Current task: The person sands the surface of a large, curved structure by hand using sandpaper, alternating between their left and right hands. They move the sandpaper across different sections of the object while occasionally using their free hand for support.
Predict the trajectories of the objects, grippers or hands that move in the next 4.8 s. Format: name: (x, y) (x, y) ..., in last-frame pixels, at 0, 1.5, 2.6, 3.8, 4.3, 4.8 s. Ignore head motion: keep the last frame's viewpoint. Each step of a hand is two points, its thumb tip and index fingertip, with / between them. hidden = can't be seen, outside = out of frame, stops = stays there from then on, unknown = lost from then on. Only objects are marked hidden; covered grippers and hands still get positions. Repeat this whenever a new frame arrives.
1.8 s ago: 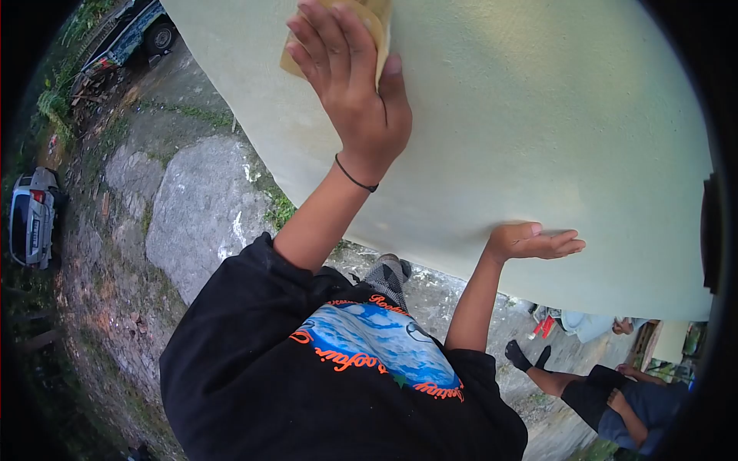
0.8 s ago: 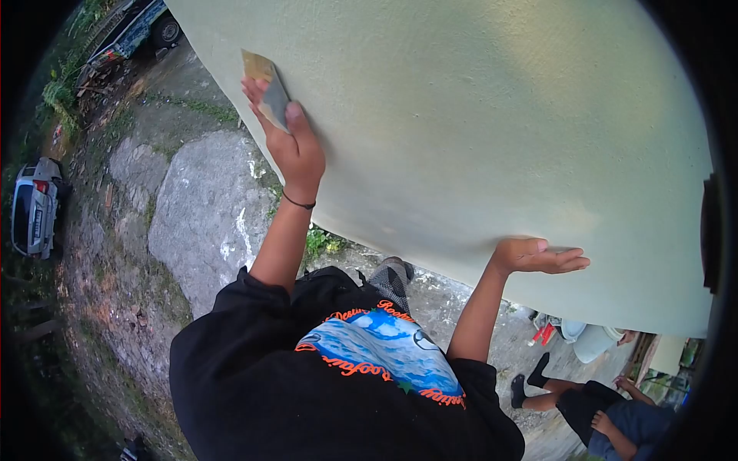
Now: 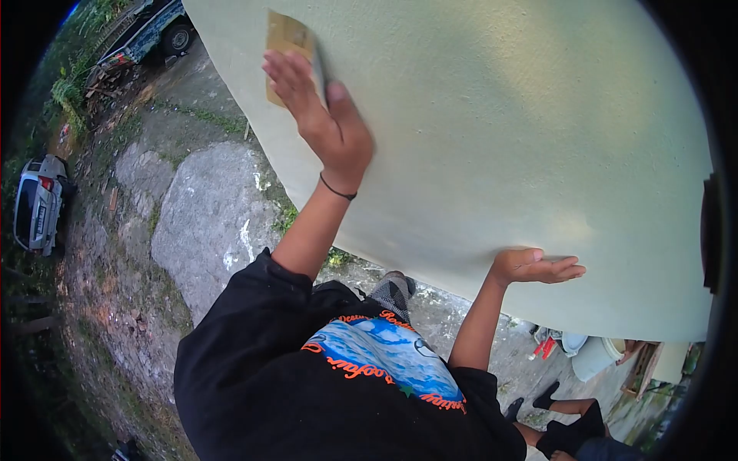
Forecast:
folded tan and grey sandpaper: (294, 52) (401, 139) (512, 220) (540, 234) (581, 98) (427, 265)
left hand: (338, 84)/(293, 51) (403, 171)/(402, 129) (493, 231)/(522, 215) (522, 248)/(555, 237) (577, 140)/(611, 92) (416, 256)/(421, 263)
right hand: (545, 251)/(580, 257) (544, 252)/(579, 258) (541, 251)/(578, 257) (528, 232)/(573, 247) (536, 249)/(573, 257) (491, 289)/(473, 265)

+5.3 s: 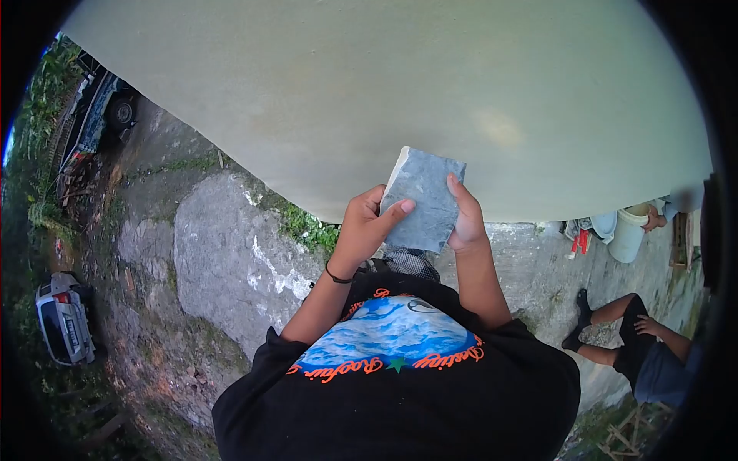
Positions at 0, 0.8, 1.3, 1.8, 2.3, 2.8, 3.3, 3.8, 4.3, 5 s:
folded tan and grey sandpaper: (423, 198) (400, 249) (602, 175) (601, 56) (670, 95) (677, 125) (672, 117) (633, 104) (595, 103) hidden
left hand: (411, 201)/(412, 202) (410, 241)/(411, 228) (277, 18)/outside (312, 33)/outside (309, 37)/(269, 4) (305, 55)/(273, 20) (304, 55)/(270, 24) (303, 59)/(270, 25) (297, 65)/(269, 33) (298, 64)/(268, 34)
right hand: (457, 175)/(425, 166) (403, 251)/(387, 202) (602, 175)/(614, 179) (548, 47)/(598, 35) (660, 79)/(675, 96) (671, 110)/(672, 121) (662, 100)/(674, 110) (619, 97)/(647, 92) (567, 104)/(590, 82) unknown

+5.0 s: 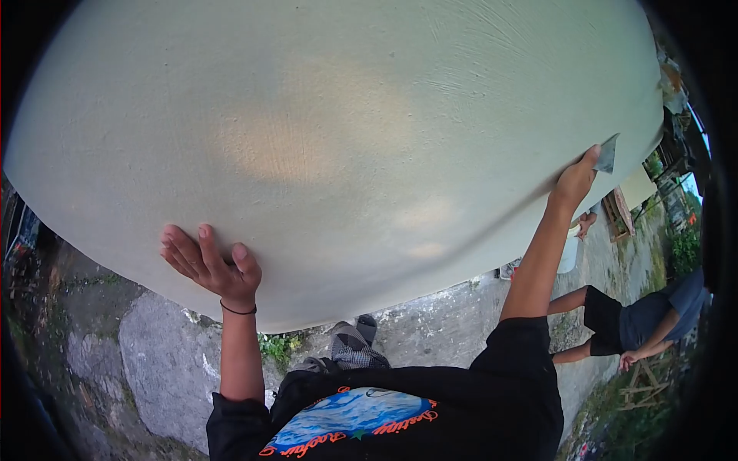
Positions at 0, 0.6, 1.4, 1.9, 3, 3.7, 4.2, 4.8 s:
folded tan and grey sandpaper: (605, 154) (617, 127) (447, 205) (402, 164) outside (207, 223) (605, 297) (625, 154)
left hand: (236, 247)/(203, 220) (236, 246)/(204, 220) (232, 249)/(201, 225) (230, 246)/(200, 221) (234, 245)/(206, 225) (226, 246)/(208, 224) (214, 259)/(191, 234) (250, 222)/(185, 180)
right hand: (595, 147)/(592, 144) (601, 124)/(609, 118) (432, 210)/(422, 188) (375, 189)/(352, 153) (422, 24)/outside (245, 230)/(190, 208) (609, 299)/(601, 287) (622, 150)/(628, 144)

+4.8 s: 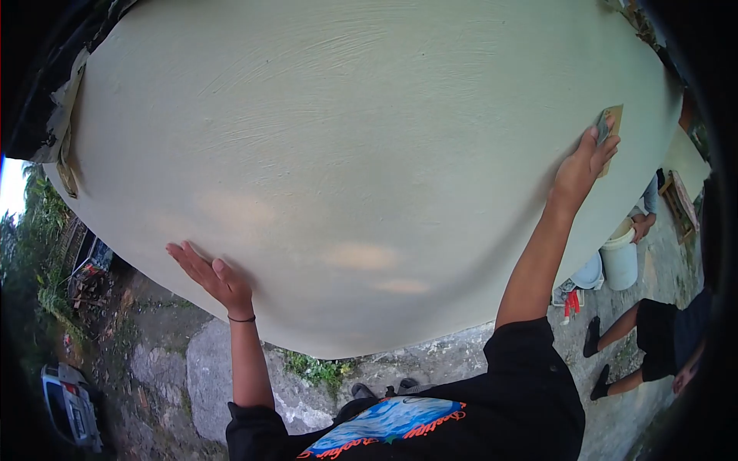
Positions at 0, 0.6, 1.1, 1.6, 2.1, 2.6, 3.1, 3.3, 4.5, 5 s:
folded tan and grey sandpaper: (608, 133) (594, 71) (606, 68) (578, 97) (498, 46) hidden hidden hidden hidden hidden
left hand: (216, 261)/(184, 241) (225, 255)/(191, 238) (222, 258)/(191, 242) (223, 260)/(190, 244) (228, 247)/(187, 235) (228, 235)/(187, 220) (229, 241)/(192, 223) (230, 248)/(195, 230) unknown
right hand: (596, 129)/(613, 118) (563, 80)/(584, 50) (580, 82)/(590, 53) (567, 122)/(576, 85) (460, 39)/outside (495, 112)/(548, 71) (512, 163)/(536, 128) (542, 130)/(572, 107) unknown

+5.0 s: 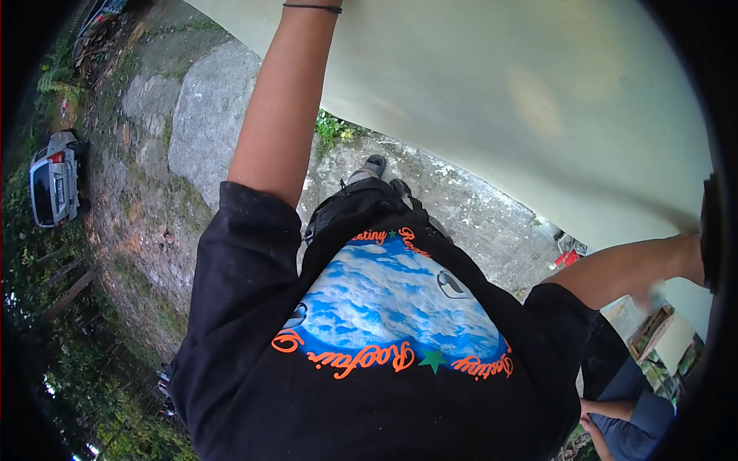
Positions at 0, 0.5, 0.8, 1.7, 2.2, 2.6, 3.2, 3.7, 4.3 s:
folded tan and grey sandpaper: hidden hidden (593, 154) hidden hidden hidden (708, 251) (670, 212) (625, 185)

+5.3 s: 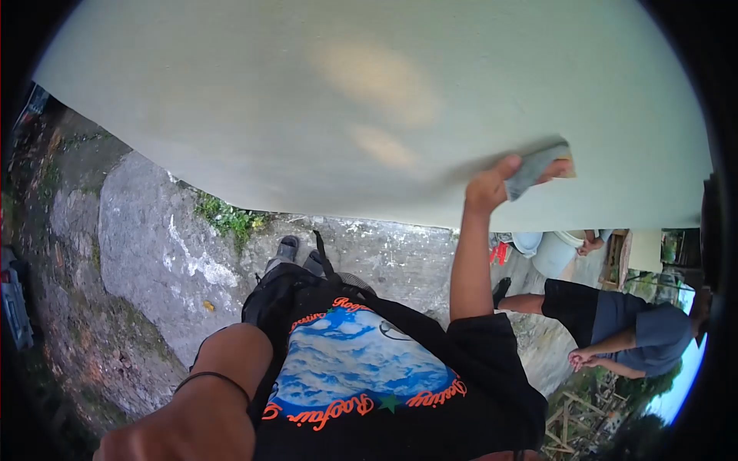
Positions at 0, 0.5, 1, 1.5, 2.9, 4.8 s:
folded tan and grey sandpaper: (539, 166) (624, 174) (567, 159) (610, 166) (653, 111) (630, 91)
right hand: (520, 158)/(545, 150) (605, 156)/(629, 156) (535, 147)/(574, 138) (591, 151)/(626, 154) (652, 109)/(681, 117) unknown

